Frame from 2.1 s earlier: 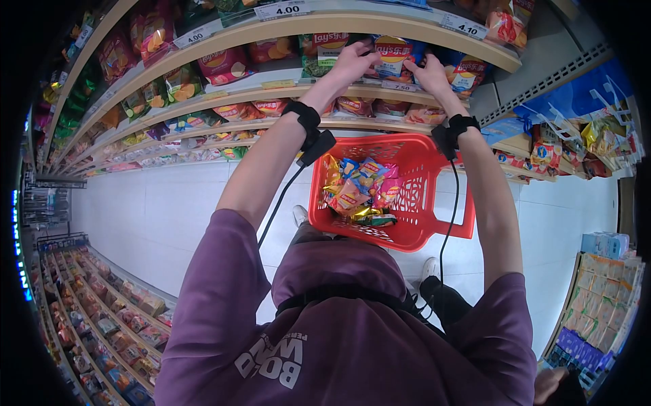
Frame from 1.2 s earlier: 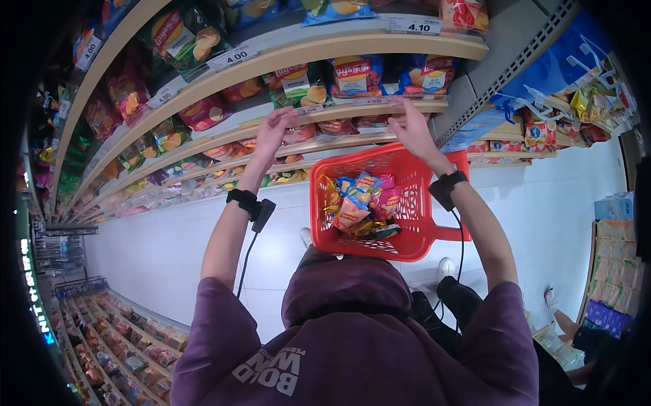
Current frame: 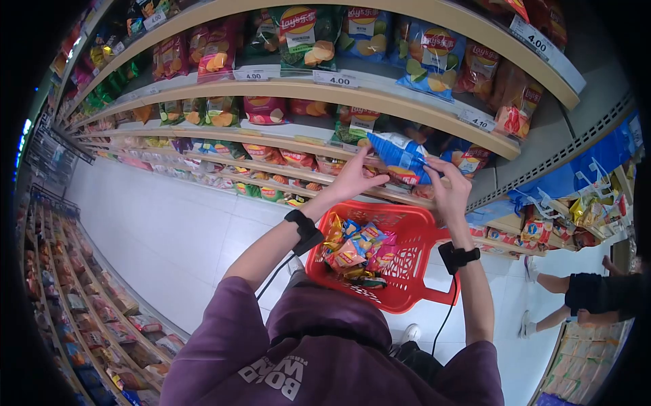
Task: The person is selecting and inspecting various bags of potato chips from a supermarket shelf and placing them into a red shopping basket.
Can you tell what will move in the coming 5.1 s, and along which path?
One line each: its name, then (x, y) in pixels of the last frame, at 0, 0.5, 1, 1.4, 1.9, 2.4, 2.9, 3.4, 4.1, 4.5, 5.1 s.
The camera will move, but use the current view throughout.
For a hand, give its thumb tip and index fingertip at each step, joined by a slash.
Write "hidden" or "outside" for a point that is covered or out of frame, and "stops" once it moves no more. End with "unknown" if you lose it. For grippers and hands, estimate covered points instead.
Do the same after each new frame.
blue Lay's tomato chip bag: (400, 159) (365, 211) (333, 208) (338, 218) (341, 203) (343, 212) (332, 200) (355, 219) (348, 217) stops
left hand: (386, 180)/(375, 144) (364, 248)/(362, 196) (326, 218)/(326, 203) (323, 213)/(330, 206) (333, 242)/(325, 202) (330, 222)/(327, 202) (330, 212)/(318, 197) (343, 232)/(348, 225) (337, 232)/(337, 214) (331, 242)/(331, 213) (338, 215)/(334, 209)
right hand: (429, 169)/(431, 165) (399, 192)/(402, 191) (344, 209)/(353, 185) (352, 207)/(353, 193) (355, 214)/(358, 194) (360, 211)/(361, 194) (355, 217)/(367, 192) (359, 224)/(367, 210) (364, 220)/(369, 199) (359, 239)/(366, 207) (353, 224)/(365, 202)

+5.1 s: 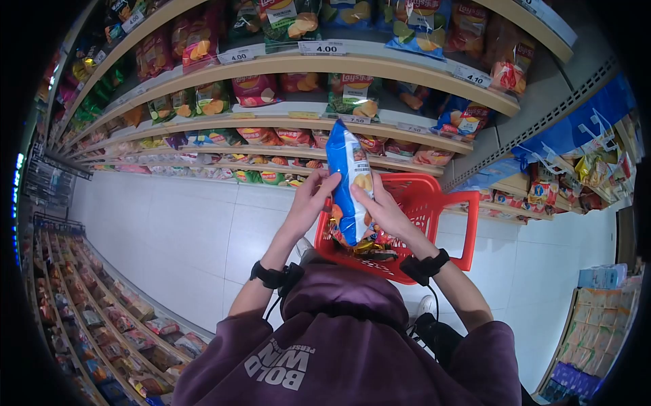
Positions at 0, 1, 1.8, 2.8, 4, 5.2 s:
blue Lay's tomato chip bag: (349, 183) (345, 185) (356, 225) (382, 233) (372, 232) (372, 232)
red shopping basket: (380, 227) (380, 227) (380, 227) (380, 227) (380, 227) (336, 223)
left hand: (339, 181)/(336, 177) (335, 185)/(339, 184) (352, 222)/(343, 220) (377, 238)/(369, 229) (324, 234)/(322, 236) (249, 268)/(249, 268)
right hand: (357, 189)/(366, 168) (367, 182)/(363, 171) (361, 224)/(364, 221) (383, 238)/(384, 239) (382, 247)/(386, 240) (441, 240)/(455, 235)

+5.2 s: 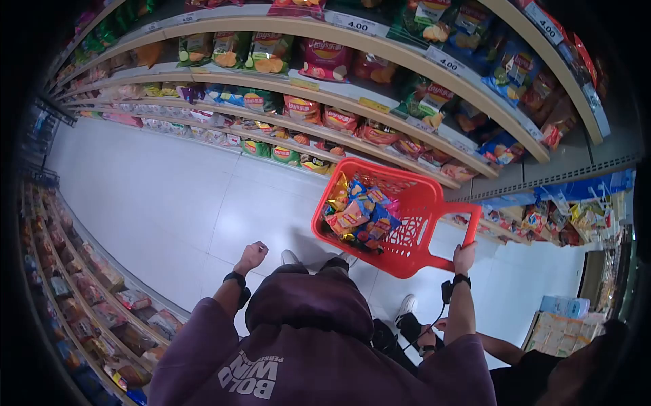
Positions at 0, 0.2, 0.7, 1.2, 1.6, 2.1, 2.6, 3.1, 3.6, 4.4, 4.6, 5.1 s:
red shopping basket: (378, 217) (372, 215) (370, 214) (391, 224) stops
left hand: (267, 250)/(265, 251) (249, 267)/(247, 268) (239, 265)/(238, 267) (248, 261)/(247, 261) (244, 267)/(242, 268) (241, 270)/(240, 270) (238, 270)/(237, 271) (242, 266)/(240, 267) (238, 271)/(236, 271) (236, 269)/(235, 270) stops
right hand: (460, 247)/(472, 244) (449, 251)/(471, 242) (443, 254)/(469, 241) (354, 318)/(355, 315) (372, 311)/(373, 309) (361, 304)/(363, 301) (357, 305)/(359, 303) (358, 305)/(360, 302) (354, 307)/(356, 303) (345, 309)/(348, 304) (345, 306)/(349, 301) (343, 304)/(347, 299)

